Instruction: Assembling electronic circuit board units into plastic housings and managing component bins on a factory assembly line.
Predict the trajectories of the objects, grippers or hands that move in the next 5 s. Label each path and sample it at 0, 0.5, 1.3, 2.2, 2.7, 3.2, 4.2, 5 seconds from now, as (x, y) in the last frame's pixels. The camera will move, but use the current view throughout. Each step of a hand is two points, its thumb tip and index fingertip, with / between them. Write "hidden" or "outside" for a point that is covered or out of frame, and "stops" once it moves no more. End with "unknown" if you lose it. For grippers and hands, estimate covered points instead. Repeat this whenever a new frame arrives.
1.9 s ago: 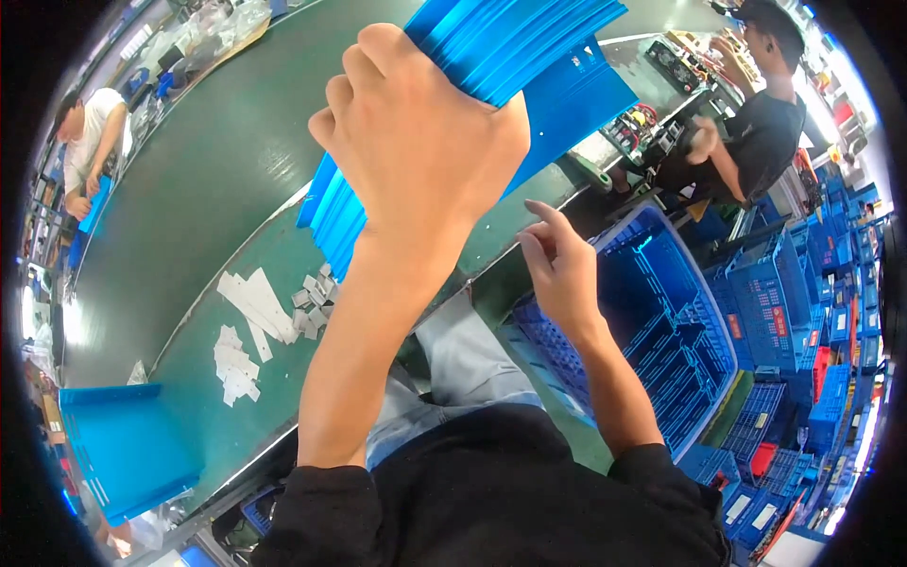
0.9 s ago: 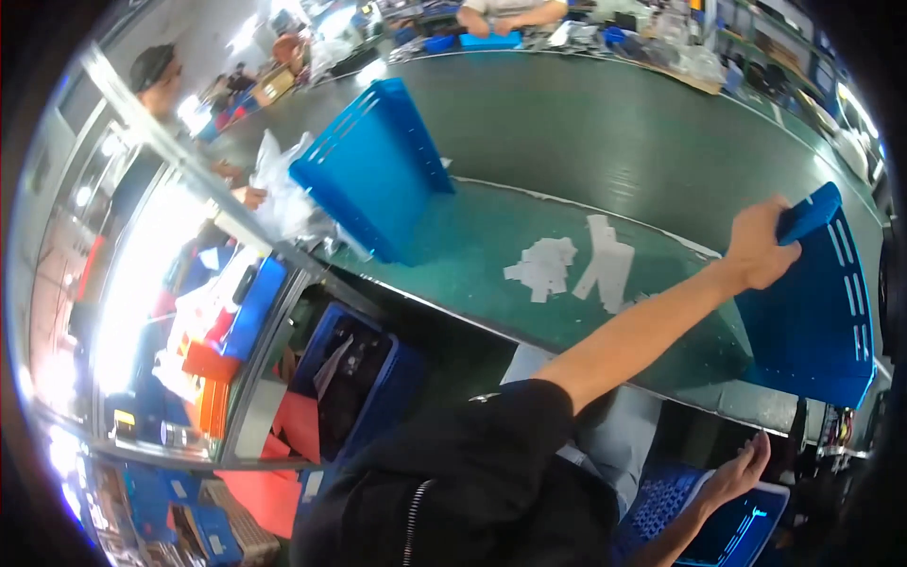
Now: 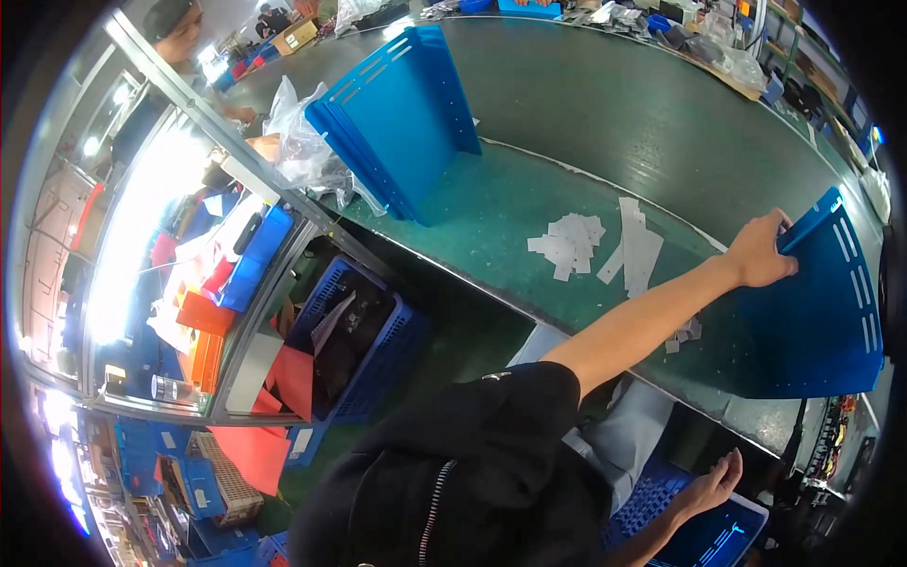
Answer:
blue metal housing shell: (815, 315) (804, 313) (804, 313) (804, 313) (804, 313) (804, 313) (829, 347) (777, 383)
left hand: (792, 266)/(786, 231) (628, 400)/(628, 391) (458, 367)/(462, 370) (239, 327)/(237, 328) (238, 331)/(233, 337) (390, 320)/(394, 320) (877, 317)/(850, 273) (849, 346)/(834, 337)
right hand: (731, 460)/(739, 449) (654, 382)/(665, 368) (491, 373)/(484, 346) (610, 362)/(616, 350) (612, 381)/(621, 370) (729, 444)/(766, 475) (825, 409)/(824, 381) (800, 429)/(785, 384)

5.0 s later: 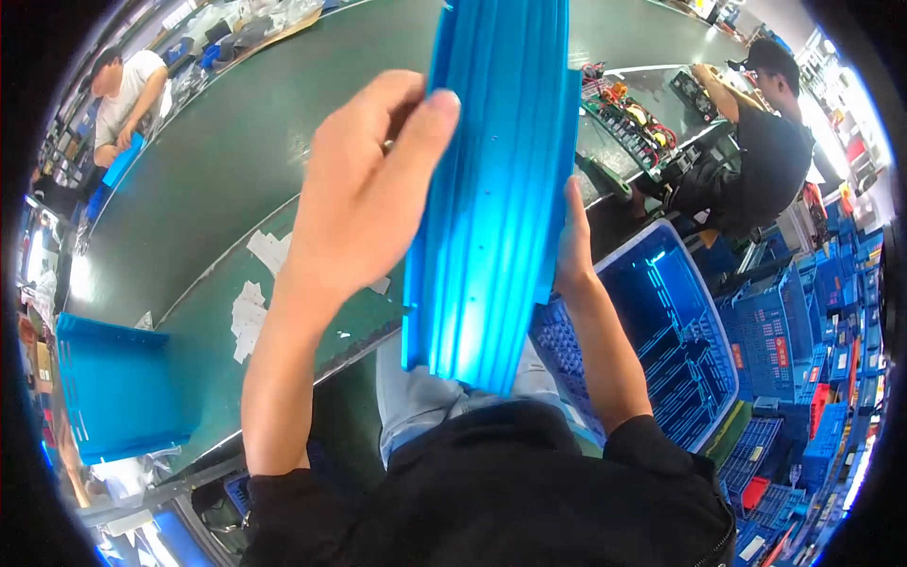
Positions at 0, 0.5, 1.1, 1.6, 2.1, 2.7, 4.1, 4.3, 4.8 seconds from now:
blue metal housing shell: (493, 191) (513, 204) (381, 209) (456, 239) (500, 213) (492, 208) stops
metal file with green handle: (599, 176) (599, 176) (599, 176) (599, 176) (567, 144) (547, 126) (189, 346) (198, 374) (198, 374)
left hand: (451, 96)/(440, 112) (451, 198)/(446, 172) (297, 238)/(294, 226) (368, 240)/(378, 239) (446, 200)/(445, 218) (433, 179)/(403, 207) (211, 377)/(188, 394) (271, 348)/(268, 345) (427, 233)/(411, 243)
right hand: (577, 177)/(518, 171) (563, 191)/(499, 190) (504, 211)/(485, 196) (610, 177)/(635, 163) (608, 180)/(618, 188) (601, 220)/(585, 225) (638, 276)/(652, 264) (664, 229)/(660, 236) (666, 159)/(660, 164)

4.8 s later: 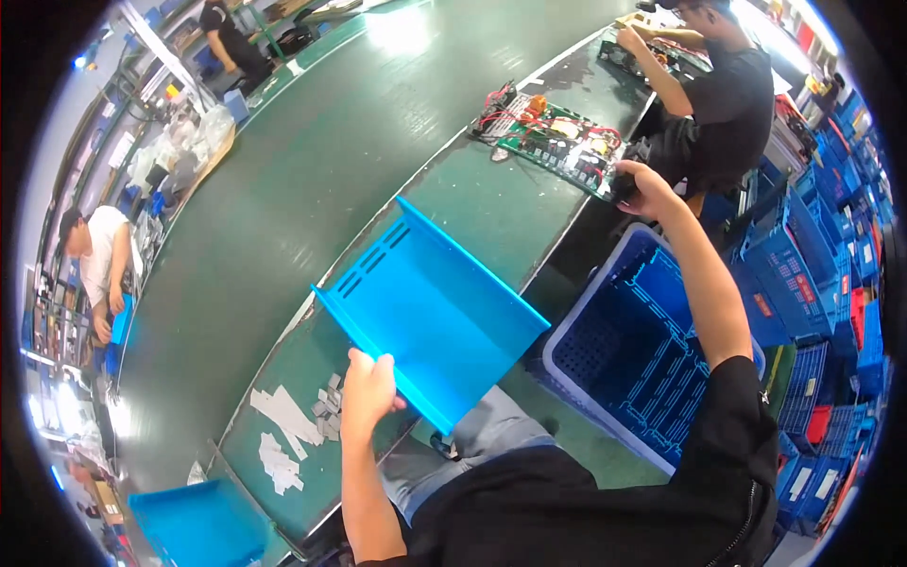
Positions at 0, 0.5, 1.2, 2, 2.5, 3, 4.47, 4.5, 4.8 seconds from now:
blue metal housing shell: (432, 315) (447, 272) (446, 212) (446, 212) (446, 212) (446, 212) (191, 237) (175, 266) (150, 376)
green circuit board with fans and red wires: (560, 145) (572, 132) (619, 90) (329, 318) (390, 327) (377, 343) stops
pile of small grey square pads: (329, 408) (329, 408) (329, 408) (296, 443) stops
left hand: (388, 354)/(381, 361) (411, 302)/(400, 311) (451, 275)/(436, 274) (330, 420)/(314, 403) (312, 411)/(304, 407) (330, 473)/(326, 472) (297, 508)/(297, 519) (298, 512)/(297, 522) (337, 556)/(334, 560)
right hand: (620, 160)/(616, 167) (642, 149)/(631, 148) (753, 133)/(743, 133) (456, 270)/(433, 264) (492, 277)/(496, 264) (481, 260)/(515, 252) (185, 163)/(200, 161) (157, 203)/(172, 198) (125, 373)/(132, 345)

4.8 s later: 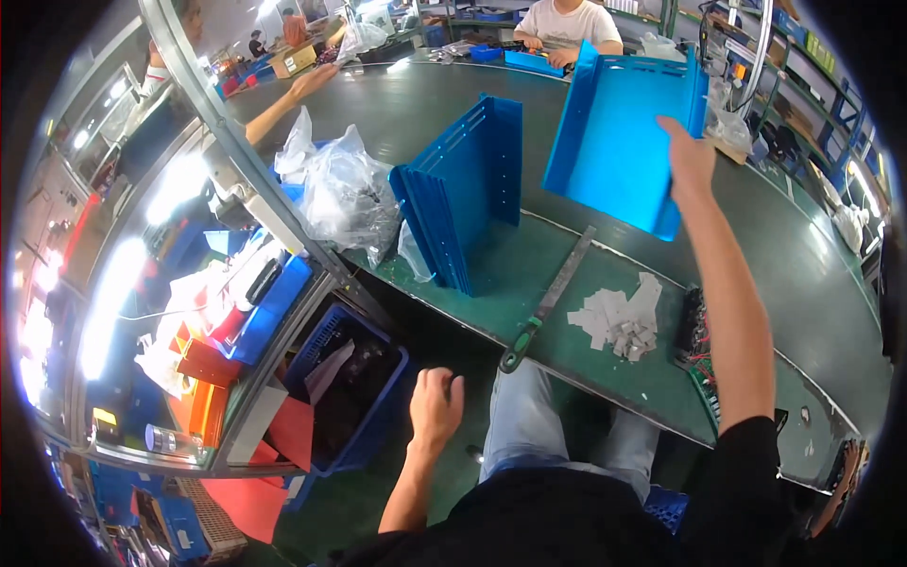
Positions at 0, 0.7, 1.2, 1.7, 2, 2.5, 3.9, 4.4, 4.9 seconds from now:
blue metal housing shell: (628, 139) (564, 170) (500, 193) (481, 200) stops
long grey insulating strip with holes: hidden hidden hidden hidden hidden hidden hidden (650, 313) (641, 468)
left hand: (461, 379)/(452, 375) (439, 378)/(438, 378) (461, 366)/(457, 363) (475, 365)/(489, 366) (627, 391)/(638, 421) (685, 444)/(683, 445) (621, 292)/(611, 285) (664, 314)/(658, 309) (639, 469)/(636, 464)
right hand: (658, 120)/(668, 126) (517, 218)/(579, 220) (482, 235)/(531, 220) (513, 315)/(536, 257) (528, 430)/(552, 394) (713, 450)/(735, 444) (742, 487)/(743, 482) (702, 450)/(708, 436) (672, 477)/(670, 473)

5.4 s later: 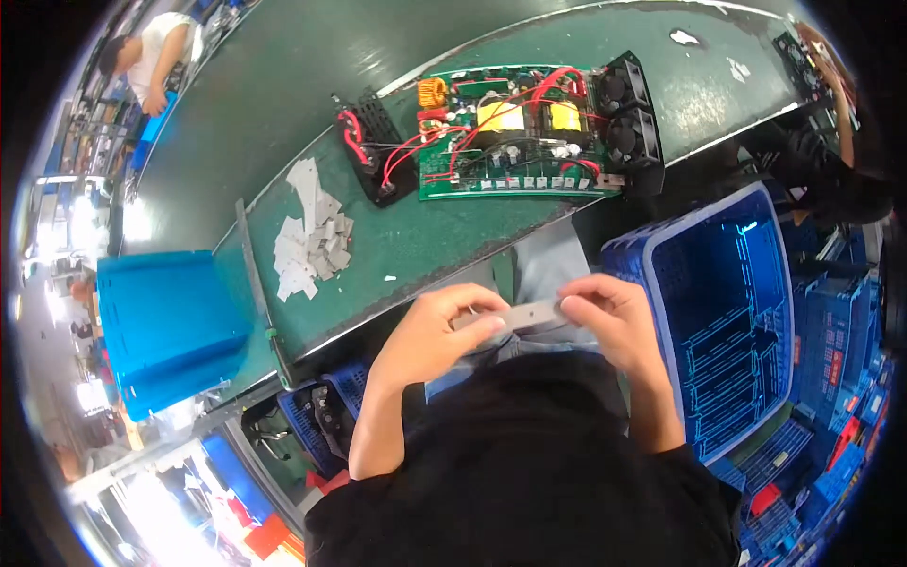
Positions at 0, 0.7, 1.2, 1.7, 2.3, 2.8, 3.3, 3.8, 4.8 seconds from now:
long grey insulating strip with holes: (522, 316) (529, 189) stops
left hand: (500, 323)/(503, 310) (479, 196)/(473, 192) (487, 192)/(476, 194) (482, 193)/(472, 195) (476, 203)/(467, 205) (479, 205)/(469, 206) (480, 197)/(468, 204) (481, 187)/(468, 201) (478, 190)/(456, 204)
right hand: (567, 306)/(561, 296) (592, 202)/(599, 198) (595, 194)/(604, 194) (594, 193)/(602, 193) (591, 202)/(601, 199) (593, 201)/(602, 201) (593, 198)/(618, 191) (584, 193)/(619, 187) (609, 194)/(671, 160)

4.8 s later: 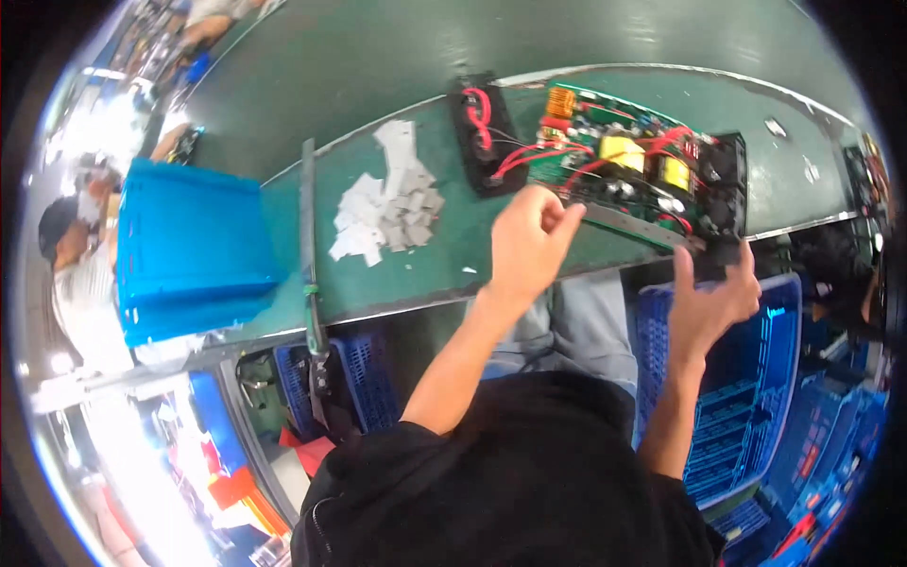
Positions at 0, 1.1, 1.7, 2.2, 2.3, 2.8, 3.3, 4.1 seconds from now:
short grey insulating strip with holes: hidden (355, 244) (603, 260) (684, 143) (672, 118) (656, 125) (665, 128) (662, 130)
left hand: (578, 212)/(553, 218) (365, 259)/(358, 255) (583, 277)/(589, 243) (667, 146)/(671, 133) (657, 113)/(658, 106) (632, 117)/(636, 114) (618, 126)/(641, 122) (619, 128)/(639, 122)
right hand: (686, 252)/(747, 241) (605, 290)/(627, 264) (620, 270)/(616, 248) (702, 158)/(702, 147) (697, 133)/(693, 126) (689, 141)/(680, 137) (704, 143)/(690, 134) (701, 146)/(687, 140)

